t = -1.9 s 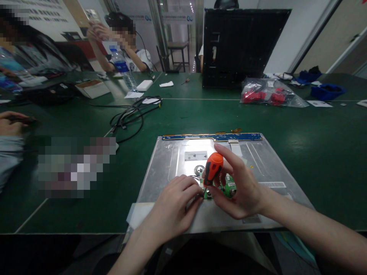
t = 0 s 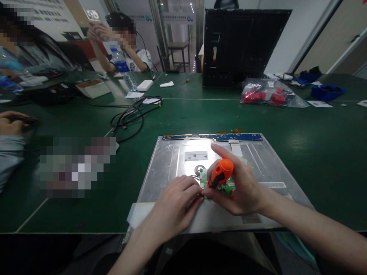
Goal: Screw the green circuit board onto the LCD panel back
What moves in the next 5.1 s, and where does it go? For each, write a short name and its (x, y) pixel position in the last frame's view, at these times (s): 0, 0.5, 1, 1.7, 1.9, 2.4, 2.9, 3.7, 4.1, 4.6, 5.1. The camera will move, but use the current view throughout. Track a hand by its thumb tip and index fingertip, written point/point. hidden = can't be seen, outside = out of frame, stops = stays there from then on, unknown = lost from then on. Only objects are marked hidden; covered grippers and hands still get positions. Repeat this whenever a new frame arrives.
orange and black screwdriver: (220, 174) (222, 176) (217, 173) (221, 173) (221, 173) (216, 173) (217, 171) (222, 171) (243, 146) (265, 125) (258, 127)
left hand: (200, 195)/(202, 201) (198, 195)/(202, 201) (199, 197)/(203, 200) (200, 196)/(203, 200) (200, 196)/(203, 200) (199, 196)/(203, 199) (199, 196)/(203, 199) (199, 197)/(204, 199) (194, 188)/(199, 185) (187, 167)/(193, 160) (198, 156)/(202, 158)
right hand: (206, 190)/(211, 146) (208, 191)/(211, 146) (210, 189)/(220, 145) (211, 188)/(220, 144) (209, 189)/(218, 144) (211, 187)/(216, 148) (208, 187)/(217, 147) (210, 189)/(226, 148) (224, 159)/(253, 115) (256, 125)/(268, 103) (251, 128)/(256, 112)

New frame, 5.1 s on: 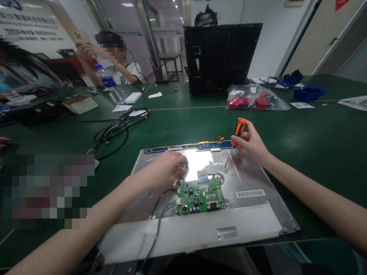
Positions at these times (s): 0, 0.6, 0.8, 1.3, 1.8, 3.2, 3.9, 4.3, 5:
orange and black screwdriver: (237, 136) (236, 144) (237, 143) (234, 144) (233, 146) (238, 143) (235, 144) (234, 151) (231, 152)
left hand: (180, 169)/(185, 170) (189, 165)/(191, 171) (204, 168)/(207, 171) (216, 181)/(217, 181) stops
right hand: (228, 138)/(236, 120) (229, 145)/(234, 129) (229, 143)/(235, 128) (227, 144)/(233, 129) (226, 147)/(231, 130) (231, 143)/(239, 124) (221, 150)/(237, 120) (222, 158)/(234, 130) (219, 161)/(230, 133)

